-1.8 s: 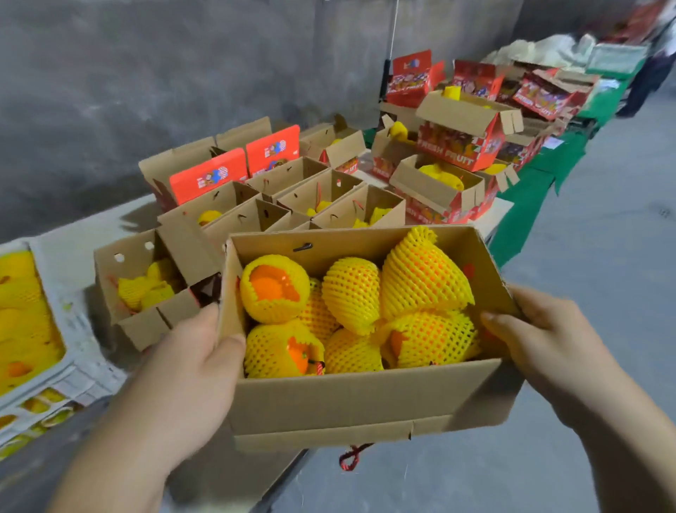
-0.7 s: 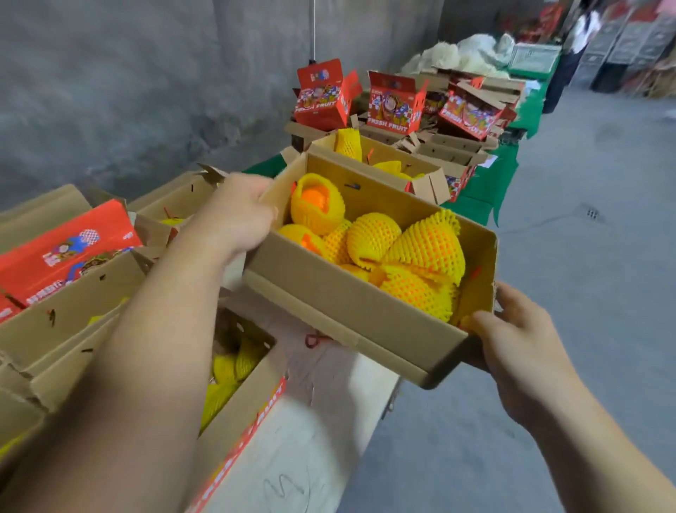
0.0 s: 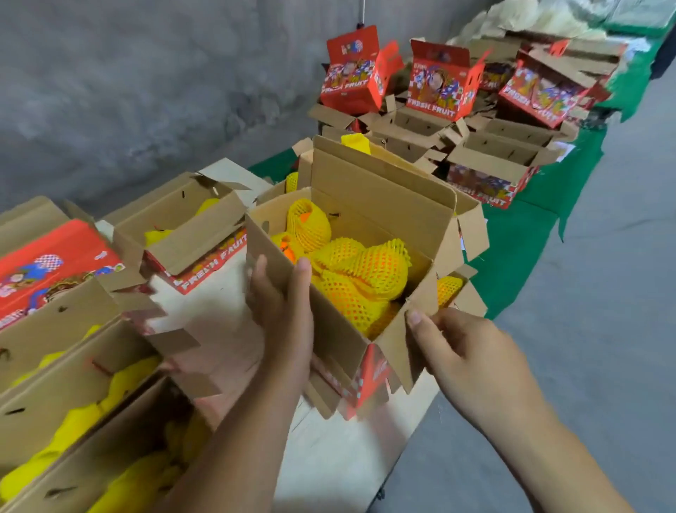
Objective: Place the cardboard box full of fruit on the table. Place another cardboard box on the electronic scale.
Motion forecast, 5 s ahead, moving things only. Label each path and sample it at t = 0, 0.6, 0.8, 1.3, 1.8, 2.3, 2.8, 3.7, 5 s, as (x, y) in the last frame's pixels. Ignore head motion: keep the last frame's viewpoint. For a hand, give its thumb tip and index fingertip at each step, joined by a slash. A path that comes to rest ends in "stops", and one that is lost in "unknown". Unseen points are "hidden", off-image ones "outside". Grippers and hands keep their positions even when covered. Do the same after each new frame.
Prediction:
open cardboard fruit box: (132, 465) (132, 465) (129, 493) (124, 501) (173, 490) (212, 502) outside outside hidden
left hand: (300, 259)/(261, 253) (139, 436)/(147, 418) outside outside outside outside outside unknown
right hand: (415, 311)/(424, 345) (259, 361)/(252, 351) (155, 419)/(151, 408) (175, 429)/(167, 379) (234, 437)/(212, 395) (279, 448)/(253, 414) (274, 441)/(256, 441) outside unknown

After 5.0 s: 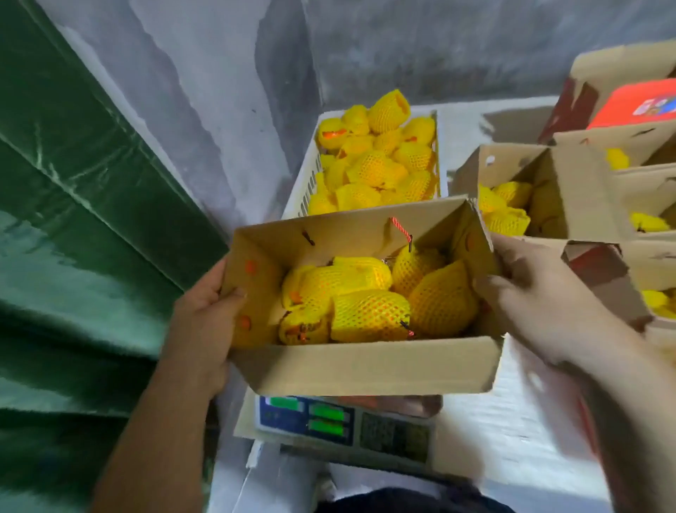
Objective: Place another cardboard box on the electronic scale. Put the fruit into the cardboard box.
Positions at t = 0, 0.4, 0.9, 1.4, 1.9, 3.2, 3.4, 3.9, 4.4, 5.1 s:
open cardboard fruit box: (364, 301) (364, 319) (361, 313) (356, 310) stops
orange in yellow foam net: hidden hidden hidden hidden hidden hidden hidden (358, 222) (358, 208) (286, 279)
orange in yellow foam net: hidden hidden hidden hidden hidden hidden hidden hidden (383, 220) (373, 275)
left hand: (243, 290)/(250, 254) (261, 271)/(279, 255) (265, 315)/(275, 319) (236, 334)/(248, 323) (217, 320)/(233, 314) (354, 209)/(357, 184) (341, 207)/(353, 193) (362, 223)/(353, 193) (362, 208)/(350, 176) (266, 278)/(218, 226)
right hand: (491, 286)/(454, 265) (446, 294)/(432, 308) (337, 339)/(341, 312) (287, 363)/(272, 340) (283, 341)/(272, 320) (367, 216)/(403, 190) (376, 218)/(391, 194) (374, 227)/(386, 199) (371, 204)/(394, 183) (304, 250)/(337, 236)

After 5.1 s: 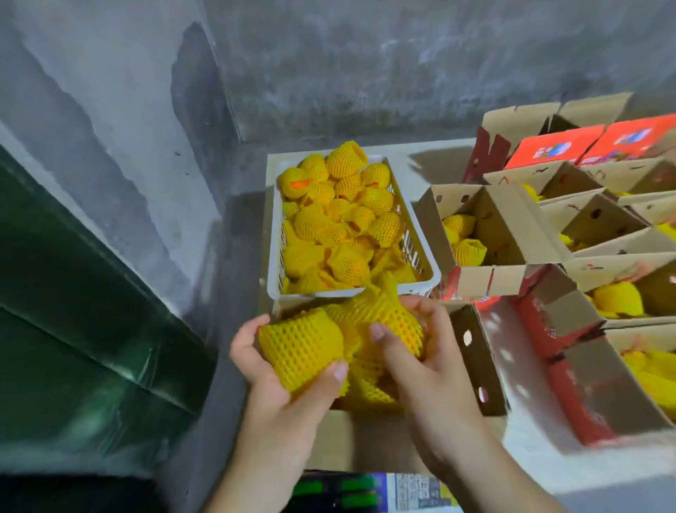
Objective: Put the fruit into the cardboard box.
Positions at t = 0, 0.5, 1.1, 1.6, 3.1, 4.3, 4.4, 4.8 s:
orange in yellow foam net: (301, 349) (357, 357) (299, 383) (277, 345) (306, 383) stops
orange in yellow foam net: (386, 326) (437, 350) (370, 399) (379, 371) (408, 350) stops
orange in yellow foam net: hidden hidden hidden hidden (340, 268) (305, 258) (311, 249) (319, 248)
orange in yellow foam net: hidden hidden hidden hidden (378, 249) (351, 232) (355, 214) (374, 219)
left hand: (345, 370)/(269, 318) (361, 478)/(359, 409) outside/(296, 451) (232, 390)/(245, 366) (338, 268)/(329, 252) (320, 225)/(304, 239) (323, 213)/(313, 230) (342, 258)/(318, 230)
right hand: (372, 329)/(391, 305) (405, 426)/(460, 367) (317, 503)/(341, 414) (354, 439)/(382, 376) (387, 253)/(395, 235) (346, 251)/(355, 219) (346, 226)/(363, 194) (349, 220)/(364, 204)

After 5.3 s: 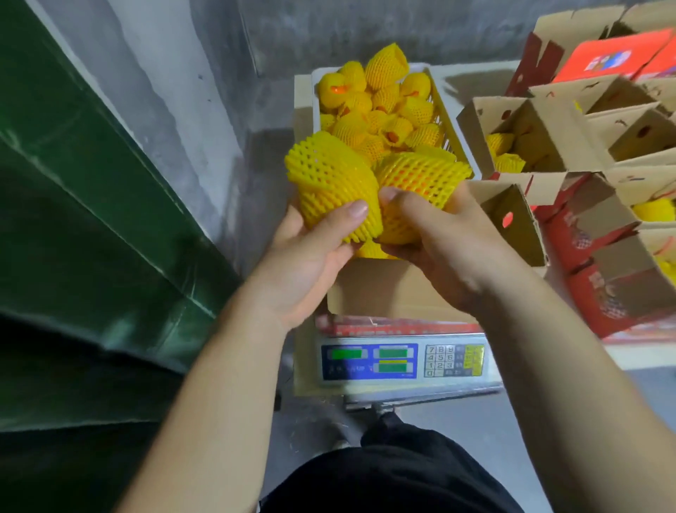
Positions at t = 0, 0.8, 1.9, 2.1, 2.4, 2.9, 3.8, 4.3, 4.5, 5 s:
orange in yellow foam net: (336, 188) (335, 241) (393, 223) (404, 220) stops
orange in yellow foam net: (420, 190) (410, 245) (390, 210) (425, 193) hidden hidden (395, 250) stops
orange: hidden hidden hidden hidden hidden hidden hidden (388, 168) (402, 165) (406, 176)
left hand: (371, 216)/(348, 181) (353, 292)/(321, 244) (364, 287)/(336, 210) (337, 275)/(332, 230) (339, 269)/(335, 230) (365, 227)/(370, 199) (395, 186)/(390, 165) (405, 167)/(380, 155) (423, 160)/(401, 143) (428, 166)/(408, 150)
right hand: (383, 194)/(397, 175) (386, 279)/(398, 238) (357, 264)/(387, 197) (397, 245)/(438, 151) (402, 244)/(434, 187) (404, 215)/(410, 183) (425, 158)/(417, 132) (434, 150)/(429, 115) (436, 144)/(434, 119) (427, 144)/(431, 137)

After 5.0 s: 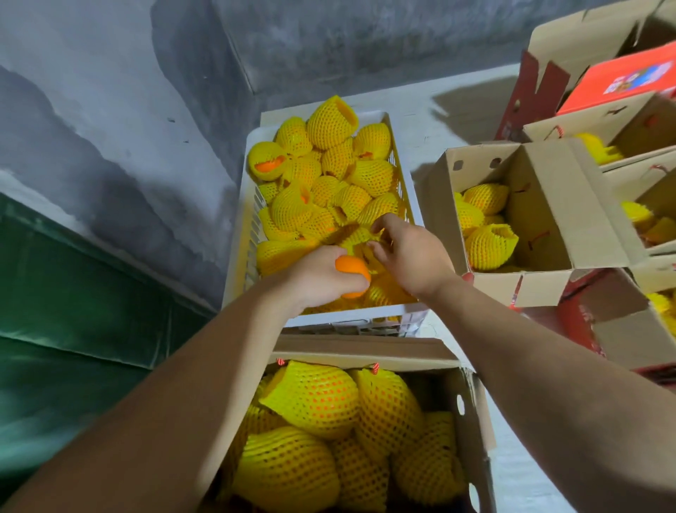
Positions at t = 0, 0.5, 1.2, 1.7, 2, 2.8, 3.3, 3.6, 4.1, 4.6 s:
orange: (352, 276) (352, 249) (360, 247) (359, 259) (352, 223) (260, 497) outside (373, 493) stops
yellow foam net sleeve: (370, 249) (374, 247) (361, 236) (370, 260) (360, 218) (252, 506) outside (373, 493) stops
left hand: (368, 279)/(350, 245) (360, 234)/(351, 241) (369, 231)/(350, 239) (371, 242)/(368, 236) (337, 246)/(333, 218) outside/(245, 503) outside/(228, 467) outside/(152, 494) outside outside
right hand: (370, 242)/(376, 230) (373, 248)/(371, 233) (384, 239)/(377, 229) (354, 278)/(360, 230) (340, 256)/(350, 203) outside outside outside/(385, 464) outside outside/(225, 483)

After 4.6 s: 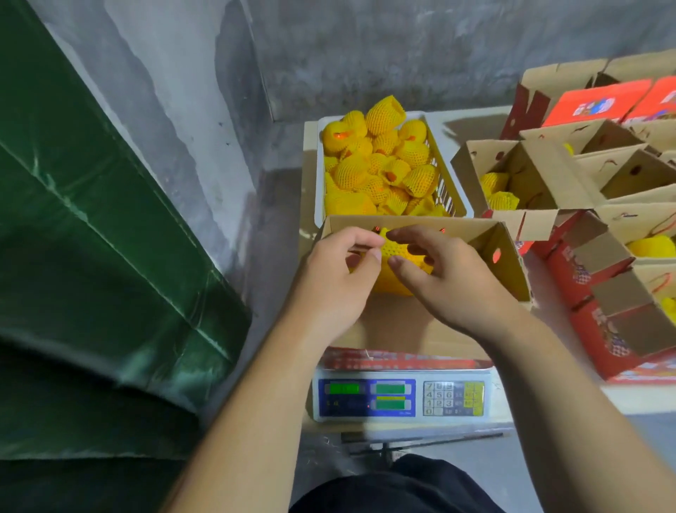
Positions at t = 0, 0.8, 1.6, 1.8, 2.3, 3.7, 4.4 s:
orange in yellow foam net: hidden (370, 197) (370, 197) (367, 198) (381, 167) (350, 301) (343, 317)
orange in yellow foam net: (420, 181) (417, 181) (410, 190) (410, 187) (436, 159) (459, 265) (459, 265)
left hand: (373, 247)/(385, 239) (361, 202)/(366, 189) (339, 212)/(342, 194) (352, 218)/(354, 186) (397, 188)/(367, 151) (336, 281)/(346, 252) (310, 283)/(320, 273)
right hand: (392, 254)/(387, 232) (429, 190)/(413, 153) (415, 199)/(421, 174) (414, 198)/(420, 174) (426, 171)/(435, 147) (358, 318)/(367, 267) (319, 370)/(349, 281)

